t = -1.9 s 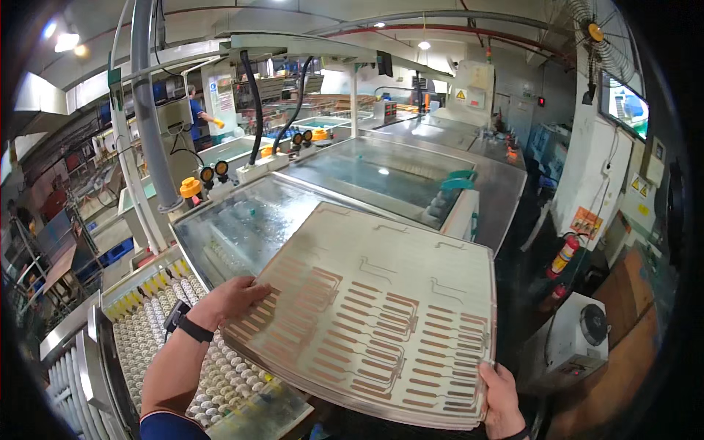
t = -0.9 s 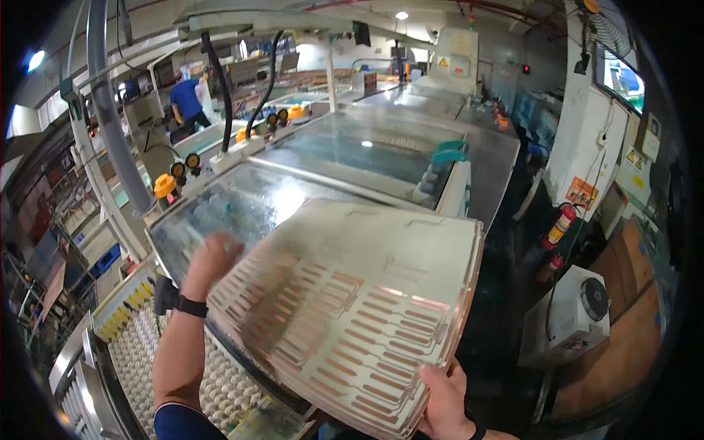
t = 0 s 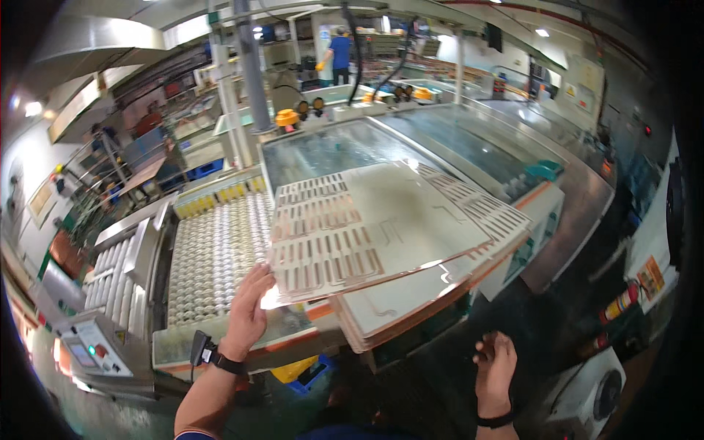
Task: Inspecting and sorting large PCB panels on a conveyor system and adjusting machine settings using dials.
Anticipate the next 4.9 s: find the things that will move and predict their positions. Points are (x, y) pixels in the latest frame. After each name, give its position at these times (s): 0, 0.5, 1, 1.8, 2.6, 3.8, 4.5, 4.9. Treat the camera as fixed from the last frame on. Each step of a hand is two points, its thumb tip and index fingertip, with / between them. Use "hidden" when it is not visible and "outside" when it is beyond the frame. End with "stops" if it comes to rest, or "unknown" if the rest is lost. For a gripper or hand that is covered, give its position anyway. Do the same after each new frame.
white PCB panel with copper traces: (368, 229) (321, 228) (307, 222) (206, 235) (237, 240) (243, 238) stops
left hand: (263, 293)/(271, 280) (282, 273)/(289, 266) (268, 261)/(276, 257) (166, 282)/(171, 276) (220, 286)/(210, 276) outside (245, 382)/(251, 378) (324, 318)/(343, 310)
right hand: (500, 336)/(494, 334) (449, 366)/(445, 365) (397, 380)/(397, 378) (391, 398)/(402, 395) (399, 407)/(406, 407) outside (519, 284)/(515, 284) (522, 214)/(525, 214)

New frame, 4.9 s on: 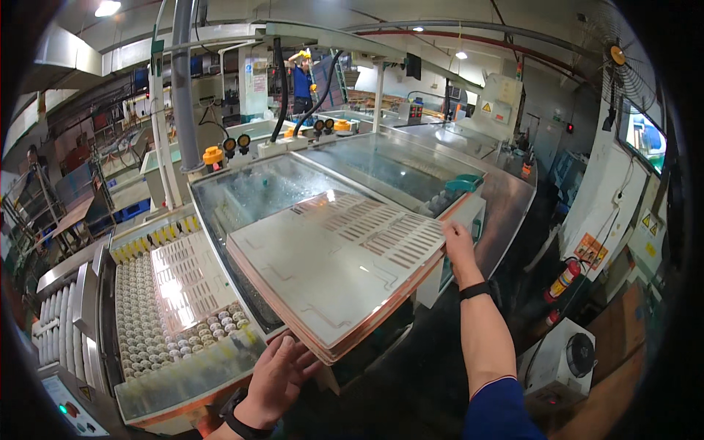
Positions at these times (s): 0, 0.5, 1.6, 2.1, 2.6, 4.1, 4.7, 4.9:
white PCB panel with copper traces: (339, 258) (331, 256) (303, 256) (289, 252) (284, 249) (161, 301) (164, 310) (173, 308)
white PCB panel with copper traces: hidden hidden hidden hidden (359, 284) (340, 257) (336, 261) (345, 261)
left hand: (287, 340)/(301, 331) (267, 325)/(272, 320) (218, 319)/(222, 314) (215, 308)/(222, 303) (199, 310)/(207, 303) (114, 347)/(117, 340) (124, 360)/(127, 361) (141, 362)/(134, 360)
right hand: (447, 223)/(449, 223) (440, 235)/(437, 237) (401, 233)/(411, 237) (417, 231)/(421, 237) (416, 232)/(421, 228) (421, 232)/(426, 229) stops

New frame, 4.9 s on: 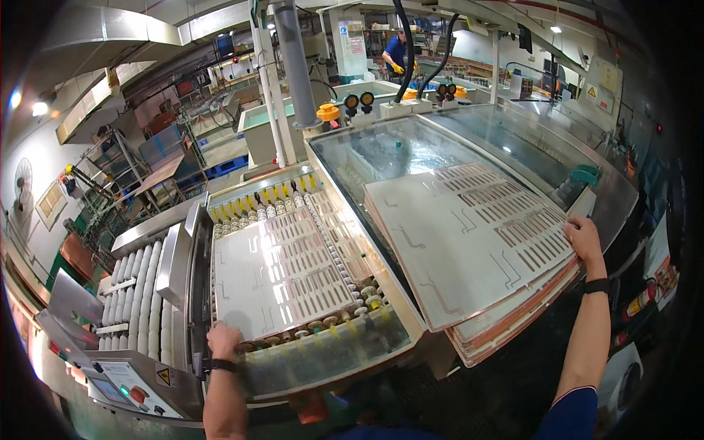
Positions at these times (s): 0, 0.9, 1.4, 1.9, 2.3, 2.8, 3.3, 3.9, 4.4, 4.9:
white PCB panel with copper traces: (468, 239) (453, 233) (447, 232) (414, 228) (450, 252) (428, 246) (412, 249) stops
left hand: (232, 332)/(223, 328) (340, 303)/(333, 291) (339, 300)/(342, 283) (309, 303)/(318, 298) (311, 354)/(324, 358) (318, 404)/(321, 405) (315, 403)/(317, 403) (320, 425)/(322, 424) (321, 426)/(323, 424) outside
right hand: (568, 226)/(570, 223) (559, 225)/(559, 226) (549, 220)/(552, 225) (554, 225)/(555, 228) (554, 227)/(560, 223) (560, 225)/(566, 224) (588, 273)/(589, 263) (529, 428)/(529, 428) (556, 409)/(557, 413) (558, 364)/(555, 373)

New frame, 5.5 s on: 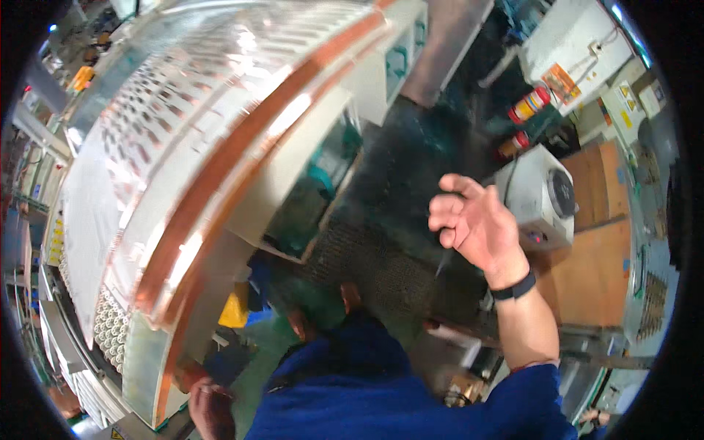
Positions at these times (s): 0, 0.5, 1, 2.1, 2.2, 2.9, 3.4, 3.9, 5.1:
white PCB panel with copper traces: (127, 165) (134, 171) (123, 174) (115, 167) (116, 165) (76, 253) (98, 267) (102, 262) (105, 244)
left hand: (211, 390)/(211, 379) (91, 328)/(105, 296) (93, 306)/(97, 290) (103, 275)/(106, 263) (105, 283)/(105, 271) (78, 355)/(75, 343) (101, 347)/(100, 339) (101, 335)/(102, 330) (111, 309)/(101, 316)
right hand: (496, 179)/(451, 181) outside/(377, 3) (327, 29)/(342, 16) unknown

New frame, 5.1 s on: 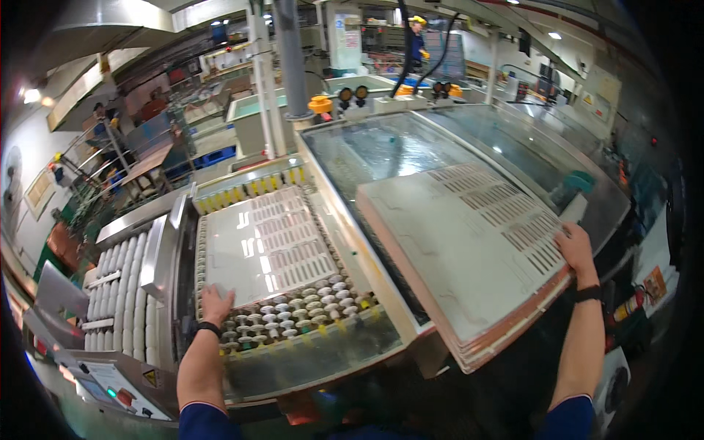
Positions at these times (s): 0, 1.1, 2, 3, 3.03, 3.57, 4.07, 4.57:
white PCB panel with copper traces: (266, 247) (307, 251) stops
white PCB panel with copper traces: (465, 245) (452, 234) (448, 235) (446, 239) (444, 237) (449, 232) (449, 233) (440, 233)
left hand: (230, 293)/(211, 287) (363, 288)/(370, 289) (378, 317)/(385, 306) (360, 316)/(361, 302) (354, 315)/(355, 300) (351, 314)/(355, 310) (355, 314)/(356, 307) (348, 314)/(348, 302)
right hand: (559, 232)/(562, 225) (551, 228)/(555, 230) (556, 223)/(563, 233) (550, 237)/(554, 240) (546, 236)/(550, 240) (549, 225)/(551, 232) stops

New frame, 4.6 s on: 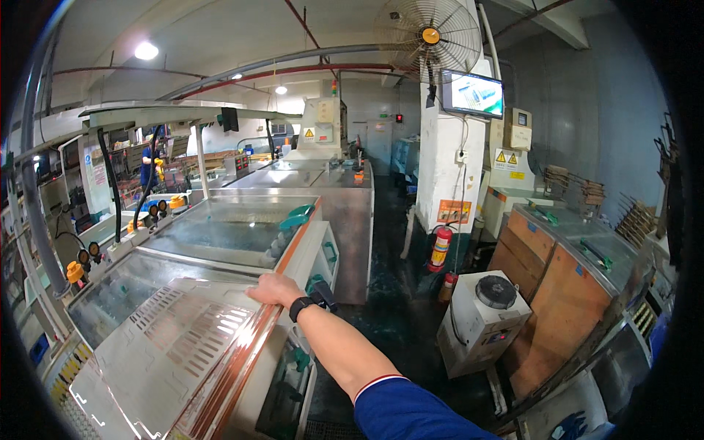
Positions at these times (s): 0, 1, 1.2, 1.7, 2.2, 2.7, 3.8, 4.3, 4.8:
white PCB panel with copper traces: (168, 352) (169, 355) (169, 353) (169, 354) (170, 352) (167, 357) outside outside outside
left hand: outside/(143, 433) outside/(152, 429) outside/(151, 430) (142, 435)/(142, 427) (141, 427)/(140, 416) (150, 424)/(147, 413) unknown
right hand: (250, 289)/(266, 287) (259, 287)/(275, 283) (258, 287)/(276, 282) (258, 287)/(275, 283) (258, 288)/(275, 283) (265, 281)/(280, 278) stops

